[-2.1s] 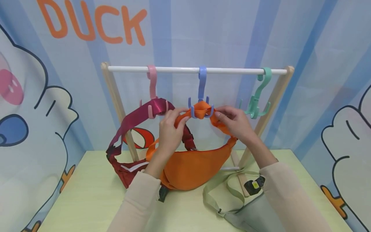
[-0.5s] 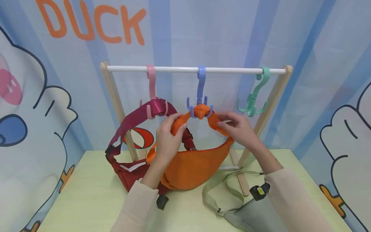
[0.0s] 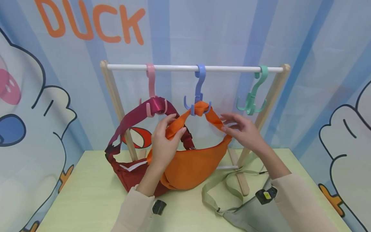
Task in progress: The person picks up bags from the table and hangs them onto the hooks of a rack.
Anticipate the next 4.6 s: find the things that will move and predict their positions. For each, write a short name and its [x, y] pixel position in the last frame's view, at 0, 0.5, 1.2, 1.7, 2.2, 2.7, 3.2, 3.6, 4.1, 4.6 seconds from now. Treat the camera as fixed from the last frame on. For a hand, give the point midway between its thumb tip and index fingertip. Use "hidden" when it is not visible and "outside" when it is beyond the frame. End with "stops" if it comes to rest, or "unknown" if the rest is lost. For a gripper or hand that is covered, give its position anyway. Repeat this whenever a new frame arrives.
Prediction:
left hand: [181, 121] [177, 128] [172, 133] [180, 138] [190, 149] [197, 159] [203, 171] [207, 179] [209, 186] [209, 185]
right hand: [219, 122] [222, 128] [226, 133] [229, 136] [233, 144] [237, 152] [240, 159] [240, 164] [239, 168] [238, 170]

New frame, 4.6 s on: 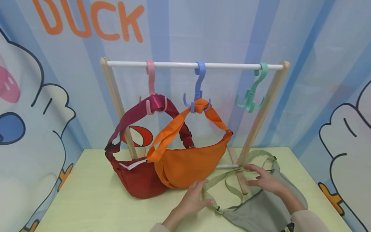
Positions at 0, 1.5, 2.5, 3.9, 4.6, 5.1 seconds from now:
left hand: [209, 184] [218, 184] [222, 181] stops
right hand: [239, 168] [235, 167] [233, 169] [235, 175] [232, 183] [233, 187]

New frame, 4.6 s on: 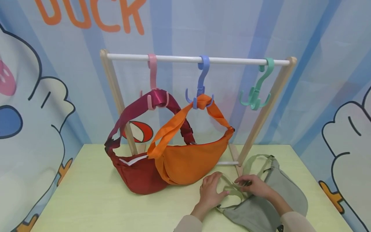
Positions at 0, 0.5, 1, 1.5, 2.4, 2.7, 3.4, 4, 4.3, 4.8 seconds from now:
gray-green crossbody bag: [267, 206] [267, 207] [266, 207] [267, 208] [270, 209] [271, 208] [269, 207] [266, 210] [264, 210] [257, 212]
left hand: [222, 176] [223, 178] [222, 177] [221, 178] [219, 172] [220, 169] [216, 164] [215, 160] [215, 159] [216, 153]
right hand: [233, 180] [233, 184] [233, 181] [234, 174] [240, 166] [242, 165] [244, 166] [247, 167] [248, 164] [251, 158]

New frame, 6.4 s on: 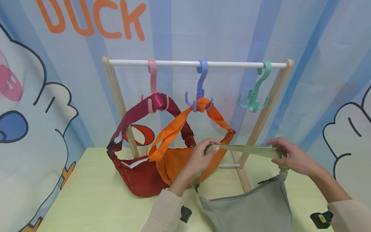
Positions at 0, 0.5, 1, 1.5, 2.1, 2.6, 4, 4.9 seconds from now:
gray-green crossbody bag: [250, 212] [248, 211] [247, 209] [245, 207] [245, 205] [244, 202] [240, 189] [242, 174]
left hand: [217, 144] [216, 142] [218, 139] [218, 137] [219, 134] [220, 132] [224, 126] [226, 121]
right hand: [261, 149] [266, 145] [272, 140] [273, 140] [277, 138] [277, 135] [280, 123] [284, 113]

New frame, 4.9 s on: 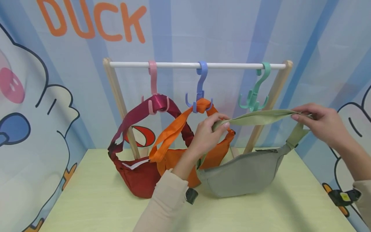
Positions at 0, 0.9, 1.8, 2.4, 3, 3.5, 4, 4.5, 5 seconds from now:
gray-green crossbody bag: [243, 175] [242, 171] [240, 167] [236, 166] [233, 165] [234, 165] [234, 165] [231, 165] [231, 166]
left hand: [226, 122] [224, 113] [224, 106] [223, 105] [222, 106] [221, 105] [220, 104] [220, 105] [219, 107]
right hand: [283, 114] [285, 103] [283, 97] [278, 96] [275, 95] [275, 92] [274, 91] [273, 92] [271, 93]

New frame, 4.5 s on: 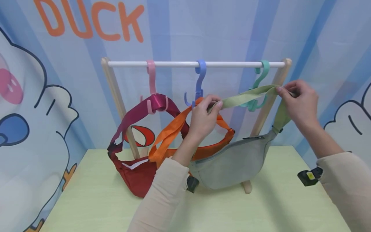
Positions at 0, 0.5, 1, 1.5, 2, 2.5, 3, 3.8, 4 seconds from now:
left hand: [219, 104] [219, 106] [218, 107] [218, 106] [226, 107] [223, 106] [223, 105] [220, 104] [220, 103]

